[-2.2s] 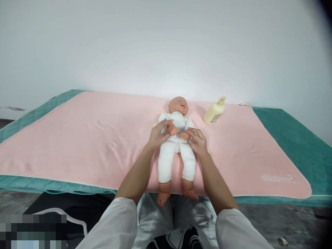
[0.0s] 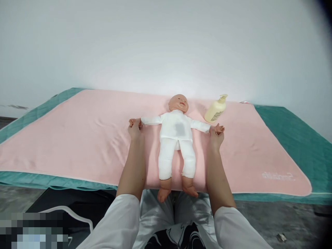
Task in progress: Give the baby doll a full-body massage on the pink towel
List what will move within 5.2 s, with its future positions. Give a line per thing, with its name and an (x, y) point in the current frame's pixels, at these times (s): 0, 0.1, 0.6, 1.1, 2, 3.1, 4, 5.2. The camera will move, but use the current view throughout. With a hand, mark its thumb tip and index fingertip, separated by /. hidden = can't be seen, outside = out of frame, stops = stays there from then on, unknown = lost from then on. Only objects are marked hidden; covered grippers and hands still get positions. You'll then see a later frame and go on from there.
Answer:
left hand: (140, 118)/(135, 122) (140, 117)/(135, 120) (171, 125)/(169, 118) (177, 136)/(179, 125) (155, 117)/(149, 109) (144, 117)/(137, 119) (171, 127)/(174, 123) (147, 116)/(141, 113)
right hand: (212, 127)/(215, 127) (212, 126)/(219, 124) (195, 130)/(202, 121) (188, 134)/(183, 129) (201, 126)/(208, 121) (210, 126)/(221, 124) (189, 133)/(184, 129) (211, 126)/(219, 123)

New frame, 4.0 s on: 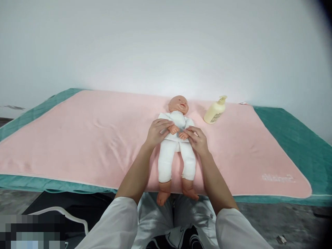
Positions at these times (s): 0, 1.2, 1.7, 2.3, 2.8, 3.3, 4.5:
left hand: (171, 129)/(174, 124) (147, 117)/(140, 114) (143, 122)/(140, 123) (152, 117)/(144, 111) (168, 126)/(169, 114) (170, 129)/(176, 121) (169, 126)/(169, 116)
right hand: (189, 135)/(183, 131) (210, 127)/(219, 124) (212, 129)/(214, 128) (210, 127)/(216, 124) (189, 134)/(189, 129) (188, 134)/(184, 130) (193, 131)/(196, 125)

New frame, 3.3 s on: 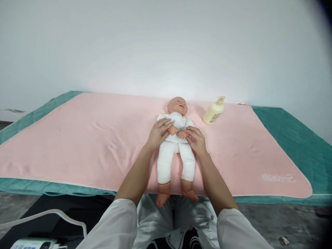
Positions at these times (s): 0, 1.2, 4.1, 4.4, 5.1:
left hand: (169, 130)/(175, 122) (168, 127)/(168, 117) (141, 122)/(130, 119) (140, 121)/(124, 121) (160, 114)/(153, 100)
right hand: (187, 135)/(183, 130) (192, 132)/(195, 126) (211, 130)/(222, 128) (208, 129)/(225, 127) (191, 115)/(196, 104)

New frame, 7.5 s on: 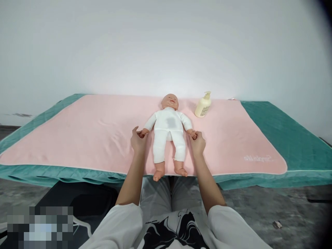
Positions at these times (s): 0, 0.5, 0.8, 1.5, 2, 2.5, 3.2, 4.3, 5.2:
left hand: (147, 134)/(138, 127) (147, 132)/(138, 126) (139, 124)/(128, 122) (154, 107)/(142, 99) (158, 110)/(154, 105) (157, 107)/(151, 103) (150, 107)/(140, 104) (150, 133)/(144, 129) (143, 120)/(135, 117)
right hand: (192, 135)/(194, 133) (192, 130)/(198, 128) (192, 123)/(199, 120) (185, 108)/(192, 103) (183, 106)/(183, 104) (183, 107)/(183, 103) (189, 109)/(194, 103) (190, 135)/(192, 128) (195, 121)/(203, 115)

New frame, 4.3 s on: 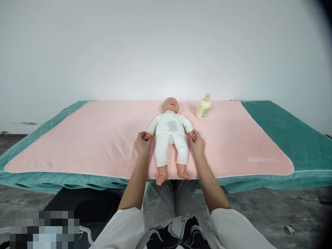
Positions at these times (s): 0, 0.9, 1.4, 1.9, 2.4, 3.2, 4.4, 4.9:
left hand: (152, 137)/(146, 133) (144, 124)/(137, 122) (150, 110)/(147, 103) (160, 108)/(153, 106) (161, 110)/(158, 109) (152, 109)/(149, 108) (149, 137)/(146, 135) (145, 125)/(138, 123)
right hand: (191, 137)/(193, 130) (196, 123)/(204, 117) (187, 112)/(192, 106) (183, 109)/(183, 106) (183, 110)/(183, 108) (189, 112)/(197, 107) (192, 136)/(193, 131) (196, 125)/(204, 121)

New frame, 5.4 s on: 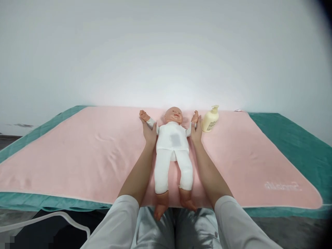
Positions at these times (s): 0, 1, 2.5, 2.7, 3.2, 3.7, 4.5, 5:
left hand: (155, 122)/(140, 115) (159, 121)/(154, 115) (148, 149)/(144, 145) (145, 146)/(141, 143) (138, 145)/(140, 142) (137, 143)/(139, 144) (141, 144)/(138, 143) (138, 142)/(139, 143)
right hand: (193, 122)/(200, 115) (189, 120)/(191, 115) (202, 150)/(203, 148) (206, 148)/(204, 148) (209, 148)/(205, 144) (211, 145)/(208, 142) (208, 146)/(208, 142) (212, 146)/(207, 145)

